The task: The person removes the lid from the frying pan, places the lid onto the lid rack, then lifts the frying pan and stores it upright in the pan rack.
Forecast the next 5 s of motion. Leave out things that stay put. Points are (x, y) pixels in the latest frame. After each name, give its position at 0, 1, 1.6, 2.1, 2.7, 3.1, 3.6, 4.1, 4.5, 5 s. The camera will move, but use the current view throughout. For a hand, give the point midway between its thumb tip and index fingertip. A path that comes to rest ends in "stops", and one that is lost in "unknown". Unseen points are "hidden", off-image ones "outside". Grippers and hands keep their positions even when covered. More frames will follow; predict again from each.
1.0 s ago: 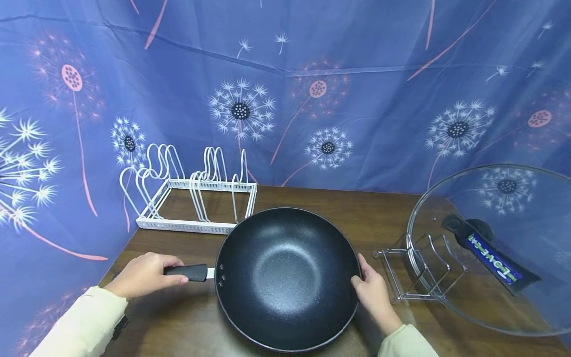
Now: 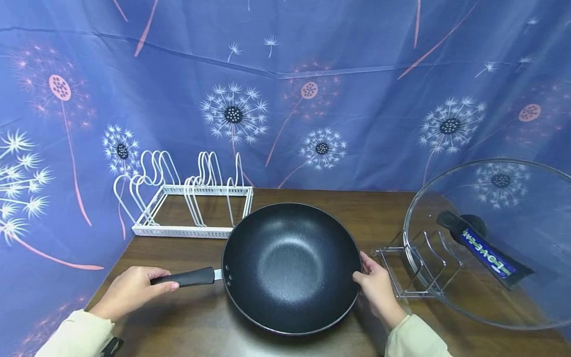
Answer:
black frying pan: (291, 269) (298, 259) (304, 241) (304, 231) (303, 223) (303, 220) (302, 219) stops
left hand: (177, 289) (189, 286) (213, 282) (223, 280) (234, 285) (247, 291) (264, 296) (287, 303) (296, 322) (310, 335)
right hand: (366, 268) (365, 282) (364, 267) (362, 259) (358, 247) (357, 244) (358, 238) (336, 262) (302, 285) (286, 277)

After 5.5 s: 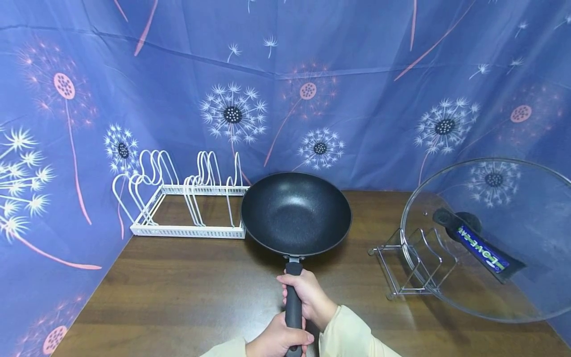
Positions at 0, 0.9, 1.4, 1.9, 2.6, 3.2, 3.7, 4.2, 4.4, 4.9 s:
black frying pan: (295, 215) (295, 210) (299, 196) (301, 187) (293, 159) (295, 142) (291, 128) (285, 117) (285, 115) (284, 101)
left hand: (312, 343) (315, 346) (317, 342) (316, 334) (313, 308) (312, 292) (306, 283) (301, 272) stops
right hand: (285, 278) (288, 282) (291, 274) (291, 269) (286, 248) (286, 236) (284, 229) (281, 226) (284, 229) (287, 232)

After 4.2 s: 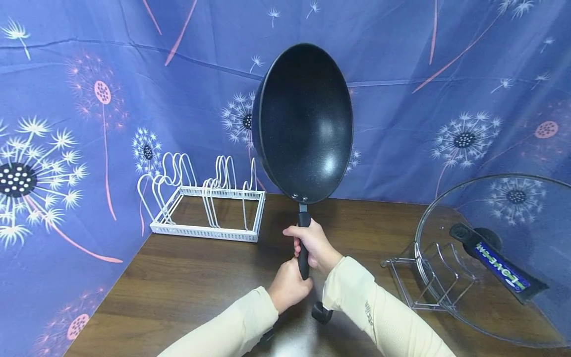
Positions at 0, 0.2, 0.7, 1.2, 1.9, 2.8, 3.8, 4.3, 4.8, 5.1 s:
black frying pan: (302, 125) (302, 123) (303, 110) (281, 107) (291, 108) (279, 117) (258, 120) (238, 120) (236, 127) (233, 128)
left hand: (313, 278) (312, 279) (312, 279) (310, 280) (295, 273) (274, 278) (247, 280) (237, 282) stops
right hand: (294, 232) (297, 234) (300, 237) (292, 237) (284, 225) (267, 234) (240, 237) (228, 239) stops

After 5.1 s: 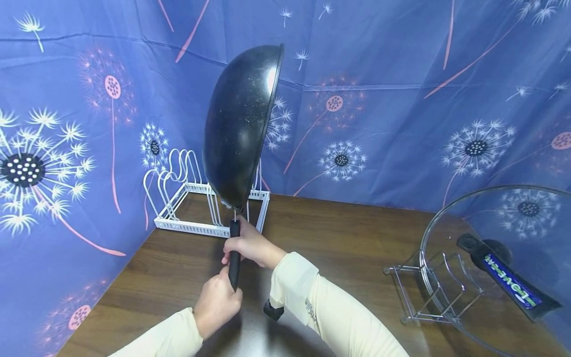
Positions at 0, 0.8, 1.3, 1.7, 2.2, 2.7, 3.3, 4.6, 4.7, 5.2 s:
black frying pan: (239, 127) (240, 138) (241, 144) (241, 145) (239, 145) (239, 148) (242, 155) (244, 159) stops
left hand: (237, 285) (235, 291) (235, 291) (237, 291) (239, 289) (239, 291) (239, 294) stops
right hand: (229, 240) (228, 244) (229, 245) (230, 245) (232, 243) (232, 245) (234, 248) stops

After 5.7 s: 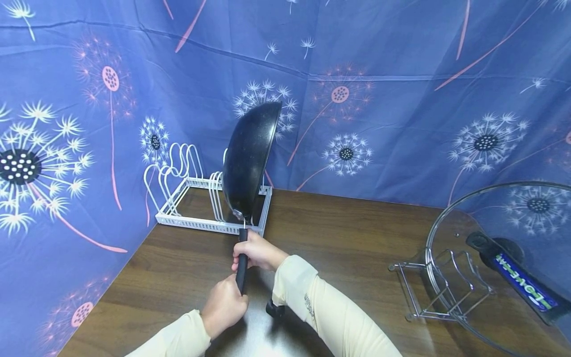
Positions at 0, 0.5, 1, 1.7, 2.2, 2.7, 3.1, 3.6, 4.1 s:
left hand: (246, 295) (246, 298) (248, 301) stops

